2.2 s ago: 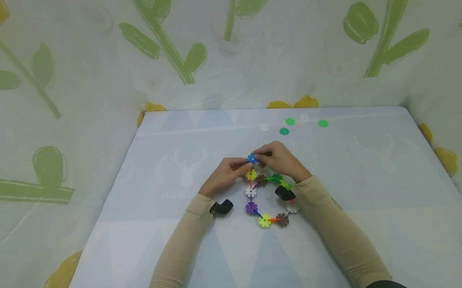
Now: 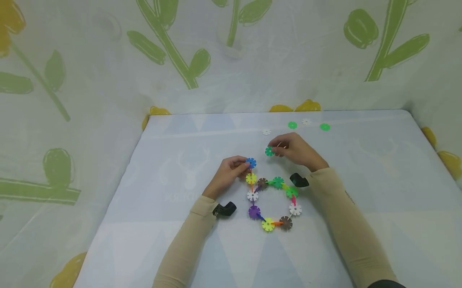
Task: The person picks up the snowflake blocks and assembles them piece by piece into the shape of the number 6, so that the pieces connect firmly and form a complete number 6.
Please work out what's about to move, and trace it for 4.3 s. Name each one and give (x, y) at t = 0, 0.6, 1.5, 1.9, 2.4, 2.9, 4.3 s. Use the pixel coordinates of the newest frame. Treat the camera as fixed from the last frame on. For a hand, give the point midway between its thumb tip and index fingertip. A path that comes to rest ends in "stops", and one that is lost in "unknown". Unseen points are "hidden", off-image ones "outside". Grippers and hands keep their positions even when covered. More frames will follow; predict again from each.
dark green snowflake block: (269, 151) (260, 157) (259, 158) (259, 159) stops
right hand: (269, 149) (260, 157) (259, 158) (259, 159) (259, 160) (259, 162) (302, 126)

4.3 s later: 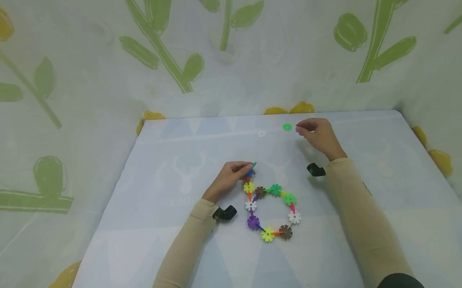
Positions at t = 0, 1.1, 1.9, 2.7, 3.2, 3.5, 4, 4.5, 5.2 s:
light green snowflake block: hidden (320, 128) (298, 138) (272, 150) (262, 159) (260, 161) (260, 163) (258, 165) (258, 166)
right hand: (295, 128) (320, 129) (300, 133) (274, 146) (263, 156) (261, 158) (261, 160) (259, 162) (257, 164)

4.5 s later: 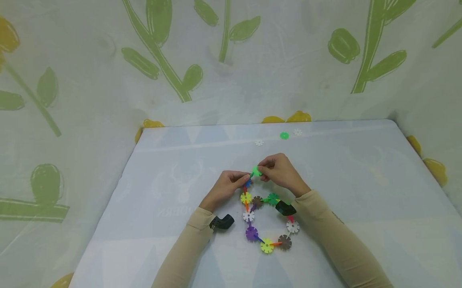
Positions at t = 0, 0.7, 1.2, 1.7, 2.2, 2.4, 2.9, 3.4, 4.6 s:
white snowflake block: (259, 142) (259, 142) (259, 142) (259, 142) (259, 142) (260, 141) (260, 151) (260, 163) (256, 173)
right hand: (256, 169) (255, 171) (254, 169) (262, 154) (258, 140) (258, 141) (261, 148) (262, 163) (257, 175)

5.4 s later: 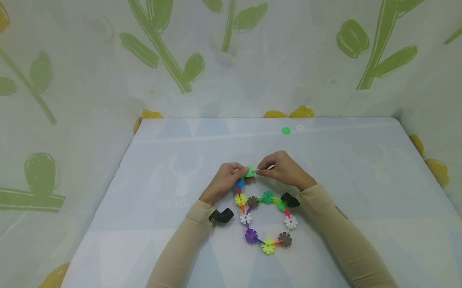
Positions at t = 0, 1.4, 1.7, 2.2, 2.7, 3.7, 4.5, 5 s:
white snowflake block: (300, 128) (301, 130) (297, 138) (282, 154) (271, 169) (269, 171) (267, 172) (264, 171)
right hand: (257, 174) (301, 130) (297, 134) (283, 152) (271, 167) (269, 170) (267, 170) (265, 168)

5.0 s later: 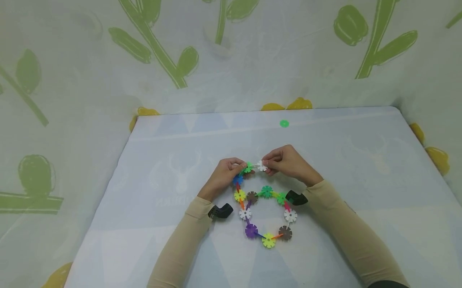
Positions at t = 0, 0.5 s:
right hand: (263, 163) (288, 126)

